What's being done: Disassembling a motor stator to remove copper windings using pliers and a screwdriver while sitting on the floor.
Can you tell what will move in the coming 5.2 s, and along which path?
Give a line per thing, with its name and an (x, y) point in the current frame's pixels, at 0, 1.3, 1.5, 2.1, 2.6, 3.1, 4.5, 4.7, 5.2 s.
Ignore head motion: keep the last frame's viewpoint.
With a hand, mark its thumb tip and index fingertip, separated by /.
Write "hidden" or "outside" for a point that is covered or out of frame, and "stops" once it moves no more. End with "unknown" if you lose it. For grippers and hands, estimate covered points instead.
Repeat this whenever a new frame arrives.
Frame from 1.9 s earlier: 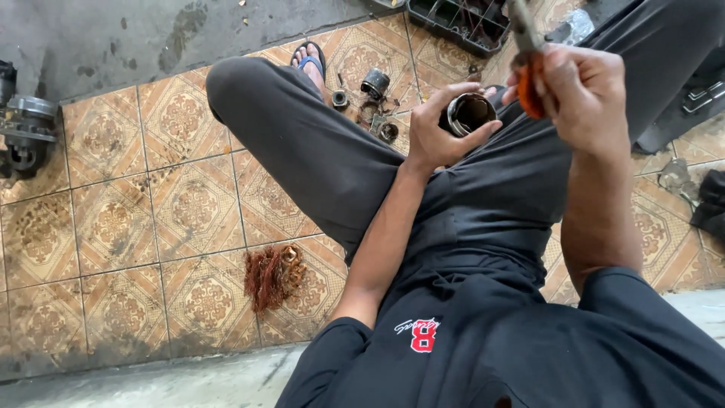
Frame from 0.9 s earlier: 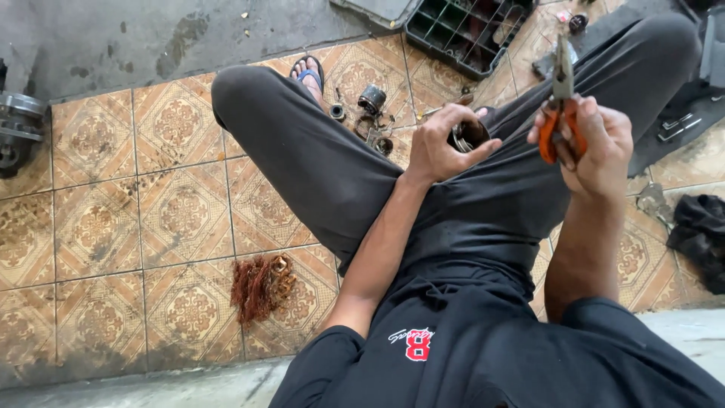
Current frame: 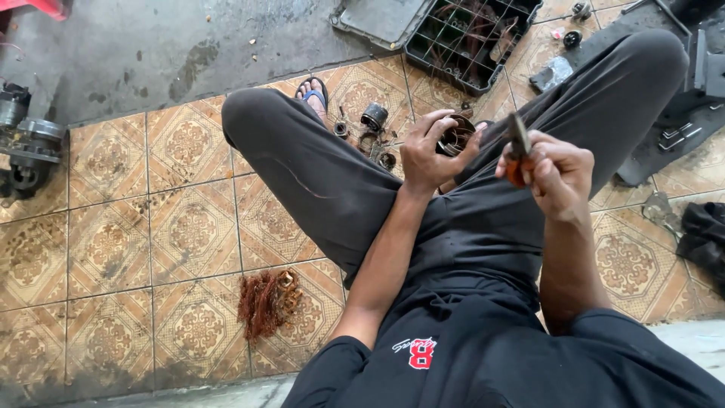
cylindrical metal motor stator: (455, 136) (440, 136) (446, 137) (464, 135) (461, 138) (460, 136) (463, 138) (464, 139) (436, 131)
orange-handled needle-nose pliers: (519, 153) (473, 126) (478, 125) (494, 120) (489, 122) (487, 122) (489, 121) (490, 122) (500, 121)
left hand: (474, 135)/(457, 122) (411, 108)/(423, 123) (420, 103)/(436, 123) (471, 117)/(453, 124) (466, 116)/(448, 130) (470, 120)/(449, 134) (468, 119)/(452, 134) (474, 124)/(454, 138) (424, 103)/(422, 113)
right hand: (535, 160)/(526, 180) (443, 149)/(462, 142) (439, 152)/(464, 141) (450, 150)/(482, 134) (446, 154)/(475, 135) (448, 152)/(475, 134) (448, 152)/(479, 138) (448, 152)/(480, 140) (498, 129)/(489, 120)

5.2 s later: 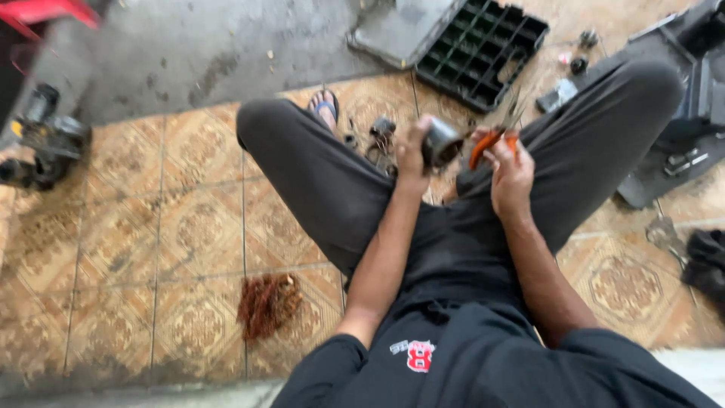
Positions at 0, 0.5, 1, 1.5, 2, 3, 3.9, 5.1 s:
cylindrical metal motor stator: (441, 143) (416, 142) (427, 144) (430, 147) (417, 147) (427, 148) (416, 147) (417, 151)
orange-handled needle-nose pliers: (501, 134) (457, 181) (452, 171) (452, 171) (445, 173) (459, 172) (449, 176) (446, 181)
left hand: (429, 115)/(428, 126) (390, 122)/(400, 132) (404, 128)/(415, 126) (404, 130)/(416, 130) (390, 129)/(404, 130) (404, 131)/(412, 131) (391, 130)/(402, 130) (389, 134)/(402, 131)
right hand: (498, 142)/(490, 133) (459, 190)/(461, 207) (456, 180)/(460, 186) (450, 177)/(459, 182) (447, 184)/(452, 185) (460, 184)/(460, 196) (452, 188)/(458, 195) (446, 193)/(451, 185)

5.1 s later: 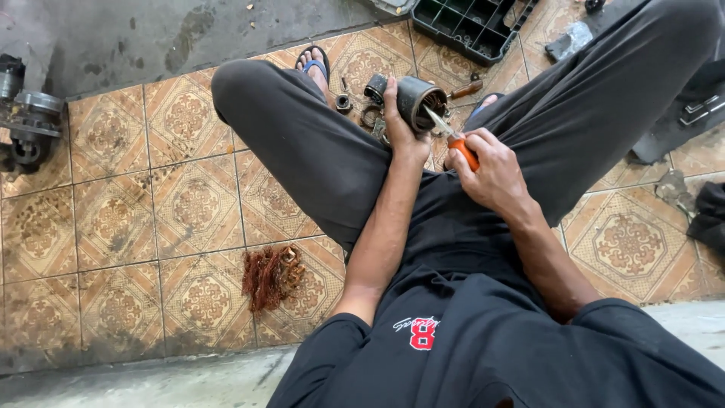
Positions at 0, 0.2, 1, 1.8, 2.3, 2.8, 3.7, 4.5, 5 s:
cylindrical metal motor stator: (420, 103) (426, 103) (437, 101) (446, 108) (453, 107) (464, 108) (445, 110) (448, 111) (459, 107)
orange-handled needle-nose pliers: (454, 139) (450, 139) (466, 140) (477, 107) (555, 66) (552, 57) (505, 60) (511, 112) (524, 123)
left hand: (389, 85)/(403, 80) (398, 83)/(412, 80) (426, 73)/(414, 87) (478, 117)/(442, 74) (482, 119)/(446, 72) (490, 124)/(466, 77) (470, 118)/(445, 94) (472, 119)/(438, 83) (483, 121)/(457, 80)
right hand: (455, 154)/(460, 144) (450, 152)/(458, 147) (470, 156)/(470, 147) (487, 113)/(489, 106) (575, 72)/(545, 77) (579, 60)/(546, 63) (515, 73)/(503, 74) (520, 124)/(522, 121) (538, 127)/(526, 134)

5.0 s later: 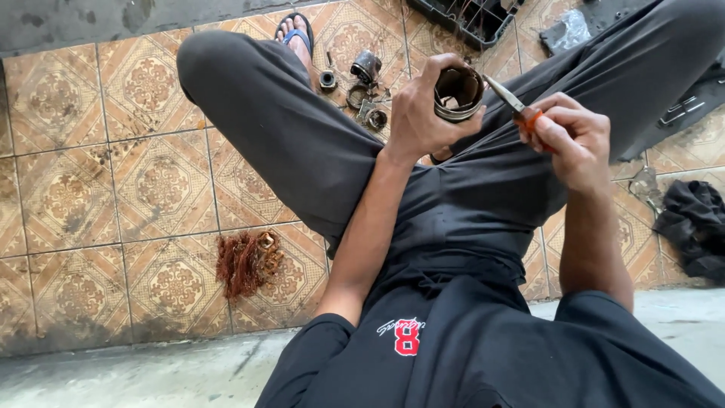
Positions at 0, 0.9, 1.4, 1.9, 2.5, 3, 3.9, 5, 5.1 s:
cylindrical metal motor stator: (458, 93) (446, 121) (439, 127) (441, 129) (443, 130) (434, 127) (447, 129) (454, 129) (457, 128)
orange-handled needle-nose pliers: (524, 114) (511, 150) (508, 150) (489, 168) (478, 162) (475, 152) (492, 161) (495, 153) (497, 153)
left hand: (481, 110)/(459, 62) (466, 127)/(444, 89) (461, 128)/(437, 98) (467, 132)/(446, 110) (473, 138)/(448, 108) (462, 131)/(433, 96) (468, 135)/(446, 98) (476, 138)/(451, 95) (480, 140)/(455, 94)
right hand: (539, 121)/(525, 127) (507, 165)/(511, 166) (524, 165)/(519, 178) (514, 162)/(483, 177) (499, 163)/(471, 174) (478, 164)/(472, 165) (519, 152)/(491, 173) (516, 147)/(493, 163) (518, 149)/(493, 163)

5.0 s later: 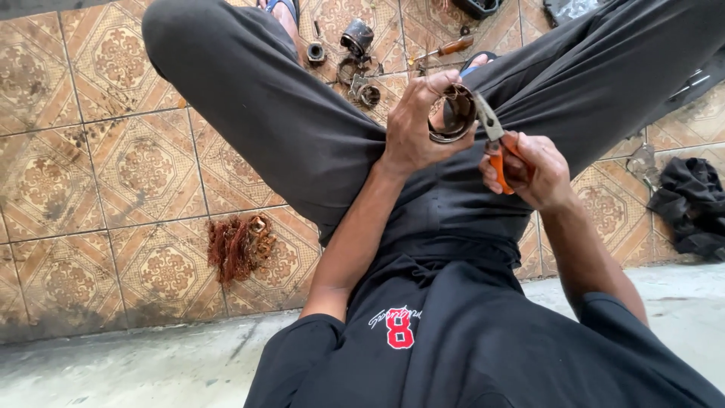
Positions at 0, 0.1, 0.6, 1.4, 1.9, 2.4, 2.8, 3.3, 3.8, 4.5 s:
cylindrical metal motor stator: (452, 114) (456, 113) (449, 119) (413, 93) (400, 86) (390, 83) (391, 84) (395, 89) stops
orange-handled needle-nose pliers: (496, 141) (498, 141) (481, 144) (536, 110) (474, 135) (460, 136) (462, 136) (455, 132) (434, 127) (433, 120)
left hand: (476, 123)/(450, 77) (480, 125)/(455, 76) (483, 136)/(467, 94) (445, 93)/(423, 76) (389, 53)/(379, 57) (373, 49)/(366, 63) (353, 54)/(367, 57) (362, 60)/(378, 62) stops
right hand: (519, 134)/(494, 152) (521, 137)/(493, 152) (489, 148)/(489, 177) (566, 115)/(525, 112) (490, 138)/(469, 135) (473, 135)/(460, 153) (475, 150)/(469, 156) (465, 137)/(466, 158) (441, 132)/(463, 161) (442, 126)/(463, 150)

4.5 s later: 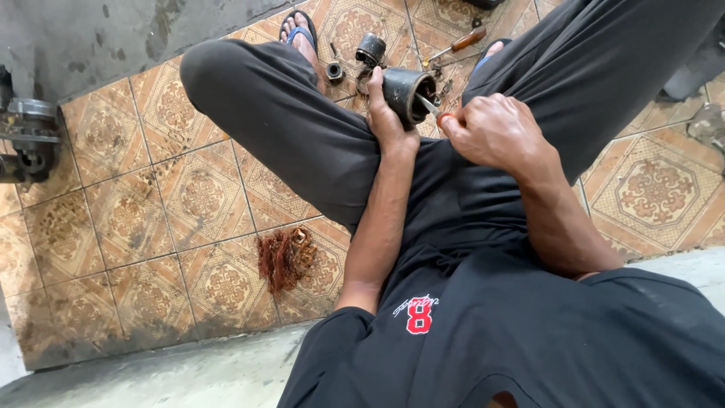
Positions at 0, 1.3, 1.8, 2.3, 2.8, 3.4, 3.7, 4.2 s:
cylindrical metal motor stator: (408, 96) (411, 96) (408, 94) (425, 94) (415, 98) (445, 104) (447, 106) (456, 109)
orange-handled needle-nose pliers: (441, 116) (446, 127) (436, 134) (436, 123) (485, 124) (489, 102) (480, 111) (580, 67)
left hand: (372, 74)/(387, 74) (380, 72)/(391, 70) (378, 72)/(393, 77) (404, 69)/(404, 74) (412, 63)/(384, 59) (468, 110)/(437, 60) (481, 114)/(437, 59) (480, 122)/(452, 70)
right hand: (449, 119)/(475, 140) (452, 138)/(456, 141) (442, 146)/(447, 149) (432, 130)/(445, 145) (498, 128)/(507, 153) (493, 120)/(501, 111) (489, 127)/(503, 120) (599, 80)/(566, 92)

